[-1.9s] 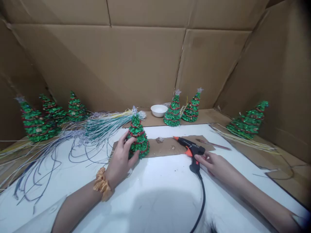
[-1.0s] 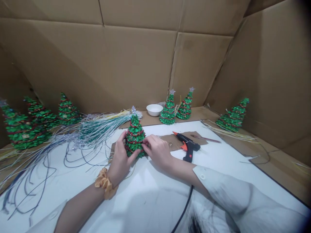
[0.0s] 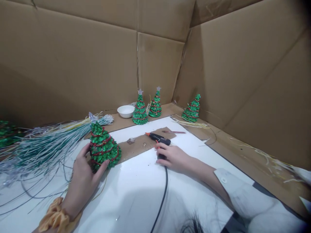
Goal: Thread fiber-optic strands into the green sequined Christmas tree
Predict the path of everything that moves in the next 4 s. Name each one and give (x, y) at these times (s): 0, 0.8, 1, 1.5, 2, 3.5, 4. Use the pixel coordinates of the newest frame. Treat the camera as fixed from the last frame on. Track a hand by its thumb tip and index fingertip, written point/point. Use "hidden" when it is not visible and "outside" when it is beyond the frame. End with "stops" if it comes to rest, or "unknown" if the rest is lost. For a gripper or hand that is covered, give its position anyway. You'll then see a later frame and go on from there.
green sequined Christmas tree: (103, 146) (104, 146) (103, 145) (101, 145) (104, 143) (103, 144) (105, 137)
black and orange hot glue gun: (161, 141) (176, 148) (174, 149) (172, 147) stops
left hand: (107, 160)/(88, 141) (113, 164)/(93, 140) (113, 162)/(94, 142) (111, 161)/(94, 142) (111, 160)/(94, 143) (110, 163)/(93, 144) (98, 166)/(96, 154)
right hand: (158, 160)/(158, 158) (172, 167)/(174, 166) (169, 168)/(171, 167) (178, 142)/(179, 138) (175, 121)/(174, 118) unknown

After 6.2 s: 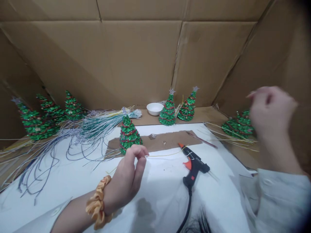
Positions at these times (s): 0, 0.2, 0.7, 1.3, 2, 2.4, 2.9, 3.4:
yellow and white fiber-optic strand: (170, 155) (170, 156) (168, 159) (170, 161) (170, 163) (169, 168) (166, 152) (169, 144)
bunch of yellow and white fiber-optic strands: (236, 133) (263, 129) hidden hidden hidden hidden hidden hidden
left hand: (141, 158)/(145, 158) (140, 158)/(144, 159) (141, 156)/(144, 158) (143, 158)/(147, 159) (144, 160)/(149, 161) (143, 168)/(147, 168) (133, 157)/(129, 145) (135, 153)/(124, 131)
right hand: (260, 94)/(248, 106) (214, 111)/(222, 110) (150, 157)/(149, 163) (151, 160)/(153, 166) (153, 161)/(153, 166) (154, 168)/(155, 175) (147, 161)/(150, 159) (137, 145)/(138, 144)

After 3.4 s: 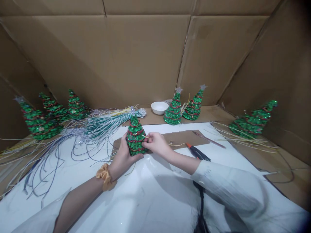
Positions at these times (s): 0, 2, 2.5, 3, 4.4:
green sequined Christmas tree: (136, 135) (141, 157) (150, 154) (162, 150) (148, 145)
right hand: (145, 145)/(146, 145) (155, 124)/(149, 138) (155, 131)/(157, 130) (158, 125)/(169, 130) (166, 116)/(159, 130)

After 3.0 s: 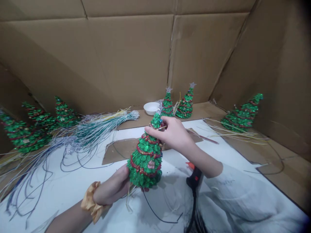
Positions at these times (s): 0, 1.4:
green sequined Christmas tree: (147, 155) (139, 149)
left hand: (130, 166)/(148, 161) (129, 156)/(138, 149)
right hand: (145, 128)/(158, 132) (152, 118)/(148, 132)

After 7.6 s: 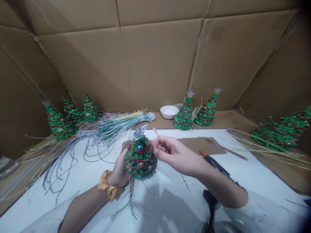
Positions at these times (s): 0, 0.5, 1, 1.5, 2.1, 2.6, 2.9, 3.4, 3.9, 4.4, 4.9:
green sequined Christmas tree: (141, 156) (140, 153) (142, 152) (142, 152) (139, 146) (141, 150) (144, 154) (148, 156) (149, 166) (152, 156) (150, 156)
yellow and white fiber-optic strand: (177, 168) (181, 171) (178, 172) (175, 175) (181, 147) (190, 120) (182, 128) (195, 130) (208, 123) (228, 159) (215, 171)
right hand: (153, 155)/(158, 153) (153, 146)/(158, 151) (157, 144)/(165, 154) (155, 142)/(161, 151) (182, 116)/(181, 128) (180, 118)/(183, 126) (179, 119)/(175, 132) (171, 139)/(170, 150) (174, 138)/(175, 138) (175, 147)/(175, 146) (170, 150)/(171, 149)

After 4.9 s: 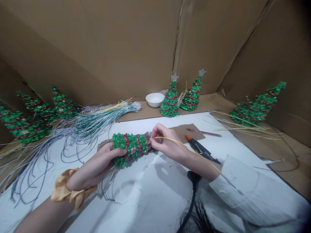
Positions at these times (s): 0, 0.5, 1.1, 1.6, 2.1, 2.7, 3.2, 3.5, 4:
yellow and white fiber-optic strand: (197, 154) (189, 162) (191, 166) (192, 163) (190, 168) (190, 171) (187, 174) (187, 170) (188, 177)
left hand: (130, 151)/(133, 140) (130, 155)/(131, 137) (131, 155)/(131, 138) (133, 154)/(134, 140) (136, 156)/(139, 142) (137, 161)/(140, 146) (137, 161)/(139, 149) (137, 162)/(139, 148) (133, 164)/(140, 148)

